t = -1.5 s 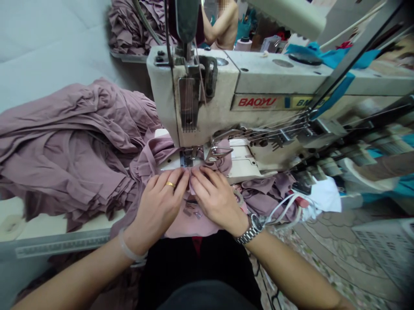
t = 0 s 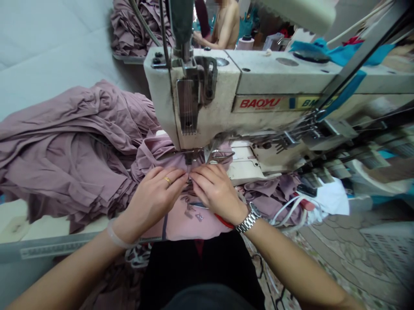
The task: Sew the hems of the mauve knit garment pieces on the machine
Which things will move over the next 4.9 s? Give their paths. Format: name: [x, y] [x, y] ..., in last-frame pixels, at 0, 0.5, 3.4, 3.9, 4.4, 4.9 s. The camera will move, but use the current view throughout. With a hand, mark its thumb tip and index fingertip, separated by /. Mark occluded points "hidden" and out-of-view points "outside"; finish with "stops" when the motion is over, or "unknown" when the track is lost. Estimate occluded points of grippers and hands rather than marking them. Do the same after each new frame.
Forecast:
mauve knit garment piece: hidden hidden [101, 136] [110, 135] [120, 134] [128, 148]
left hand: [180, 185]/[188, 178] [187, 181]/[188, 168] [137, 169]/[135, 169] unknown
right hand: [195, 182]/[190, 176] [198, 176]/[191, 168] unknown

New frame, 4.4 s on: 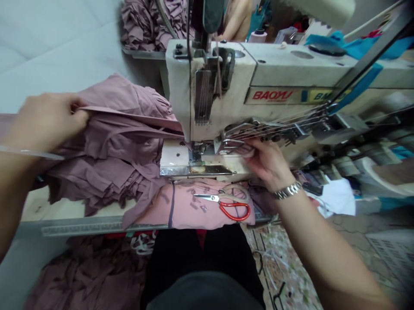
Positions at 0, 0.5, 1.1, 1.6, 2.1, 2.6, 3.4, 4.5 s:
mauve knit garment piece: [133, 125] [141, 137] [149, 145] [148, 145] [149, 145] [151, 143] [158, 143] [160, 142]
left hand: [95, 118]/[94, 118] [123, 134]/[108, 145] [181, 179]/[190, 173] [183, 179]/[194, 171] [186, 178]/[195, 166] [185, 178]/[195, 165] [185, 175]/[194, 161] [191, 171]/[193, 161]
right hand: [243, 140]/[244, 140] [293, 160]/[278, 155] [218, 179]/[207, 169] [209, 183]/[202, 167] [204, 177]/[199, 163] [202, 181]/[198, 165] [199, 175]/[196, 161] [207, 165]/[198, 160]

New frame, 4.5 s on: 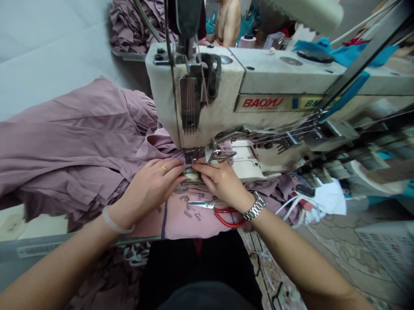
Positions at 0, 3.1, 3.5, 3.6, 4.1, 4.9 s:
mauve knit garment piece: hidden [142, 150] [153, 149] [158, 157] [152, 157] [153, 153]
right hand: [201, 172]/[191, 167] [253, 161]/[251, 161] [207, 196]/[201, 180] [205, 187]/[195, 172] [215, 185]/[203, 172] [205, 190]/[200, 173]

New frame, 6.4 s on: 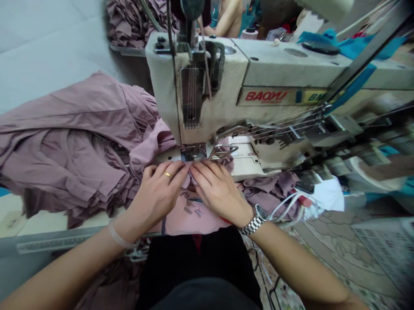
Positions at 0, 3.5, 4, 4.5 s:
right hand: [196, 182]/[190, 168] [242, 177]/[238, 170] [260, 173]/[254, 170] [223, 181]/[223, 176]

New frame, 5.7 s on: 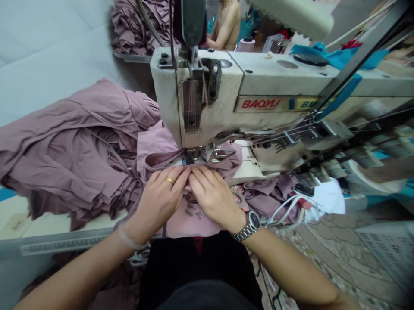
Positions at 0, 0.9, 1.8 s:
right hand: [193, 188]/[189, 176] [194, 183]/[191, 169] [195, 177]/[189, 170]

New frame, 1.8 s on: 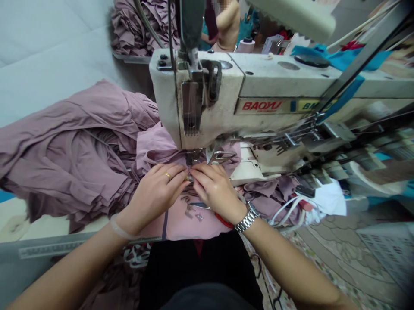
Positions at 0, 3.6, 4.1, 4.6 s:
right hand: [195, 179]/[188, 172] [235, 154]/[231, 155] [278, 179]/[272, 174] [201, 193]/[196, 183]

